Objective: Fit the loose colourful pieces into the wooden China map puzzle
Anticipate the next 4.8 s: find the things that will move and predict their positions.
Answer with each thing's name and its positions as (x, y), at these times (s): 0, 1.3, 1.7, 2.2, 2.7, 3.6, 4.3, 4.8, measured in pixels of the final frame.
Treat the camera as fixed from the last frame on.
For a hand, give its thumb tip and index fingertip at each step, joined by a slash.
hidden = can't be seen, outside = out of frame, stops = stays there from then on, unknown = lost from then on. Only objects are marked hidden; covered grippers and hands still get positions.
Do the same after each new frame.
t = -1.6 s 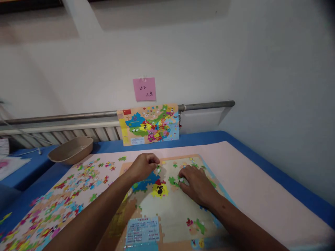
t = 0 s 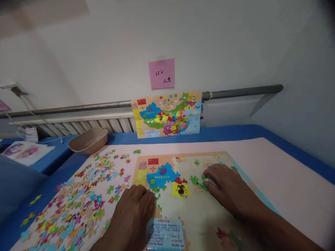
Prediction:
left hand: (151, 202)/(155, 207) (152, 197)/(159, 194) (151, 199)/(160, 194) (152, 199)/(159, 195) (153, 198)/(159, 196) (149, 191)/(154, 196) (149, 189)/(154, 193) (149, 189)/(152, 194)
right hand: (206, 180)/(204, 180) (169, 193)/(162, 191) (169, 194)/(161, 192) (168, 196)/(160, 192) (166, 196)/(161, 193) (168, 203)/(161, 200) (165, 206)/(160, 199) (169, 204)/(162, 197)

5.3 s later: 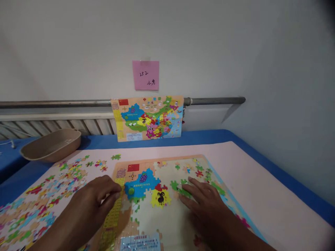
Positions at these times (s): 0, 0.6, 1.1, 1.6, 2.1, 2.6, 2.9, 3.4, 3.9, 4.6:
green puzzle piece: (174, 185) (175, 186) (176, 186) (140, 180) (130, 198) (132, 200) stops
left hand: (120, 190)/(121, 197) (169, 180)/(170, 186) (168, 181)/(172, 184) (138, 179)/(136, 181) (121, 198)/(124, 200) (122, 198)/(126, 201) (123, 198)/(127, 201) (122, 200)/(124, 206) (125, 212)/(129, 217) (123, 216)/(131, 215)
right hand: (199, 209)/(178, 196) (194, 220)/(177, 196) (186, 219)/(177, 197) (194, 211)/(177, 196) (182, 215)/(165, 204) (142, 212)/(138, 209) (141, 213)/(135, 210) (140, 215)/(136, 210) stops

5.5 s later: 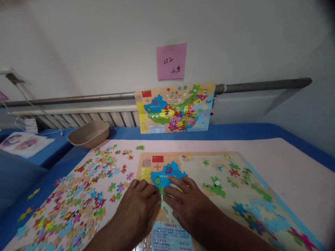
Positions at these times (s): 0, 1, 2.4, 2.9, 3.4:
left hand: (154, 203)/(158, 206) (130, 181)/(136, 179) unknown
right hand: (168, 204)/(162, 199) (165, 200)/(161, 198) (229, 195)/(221, 186) (228, 195)/(213, 180) (218, 193)/(209, 183)

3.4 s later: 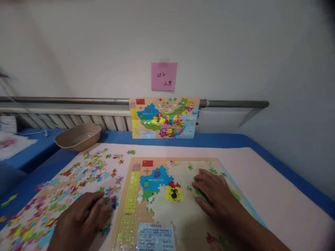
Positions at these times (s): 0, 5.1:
left hand: (102, 200)/(102, 197) (126, 208)/(127, 205)
right hand: (196, 194)/(189, 185) (209, 199)/(199, 187)

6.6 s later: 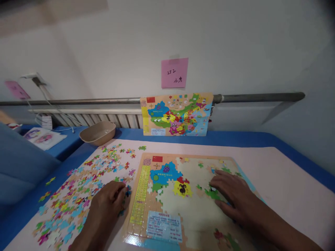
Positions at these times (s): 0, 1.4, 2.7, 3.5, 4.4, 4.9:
left hand: (125, 187)/(127, 190) (169, 177)/(168, 185) (144, 191)/(145, 199) (157, 199)/(152, 199) (147, 186)/(145, 194) (145, 191)/(147, 198)
right hand: (216, 196)/(209, 186) (219, 196)/(211, 189) (165, 195)/(162, 195) (165, 195)/(164, 197) (163, 194)/(162, 195) (162, 200)/(162, 201)

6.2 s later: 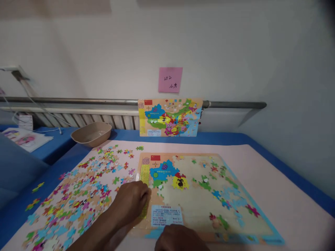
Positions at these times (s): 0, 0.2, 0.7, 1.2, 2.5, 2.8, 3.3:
left hand: (144, 193)/(144, 201) (143, 192)/(144, 199) (145, 186)/(146, 193) (147, 187)/(148, 194) stops

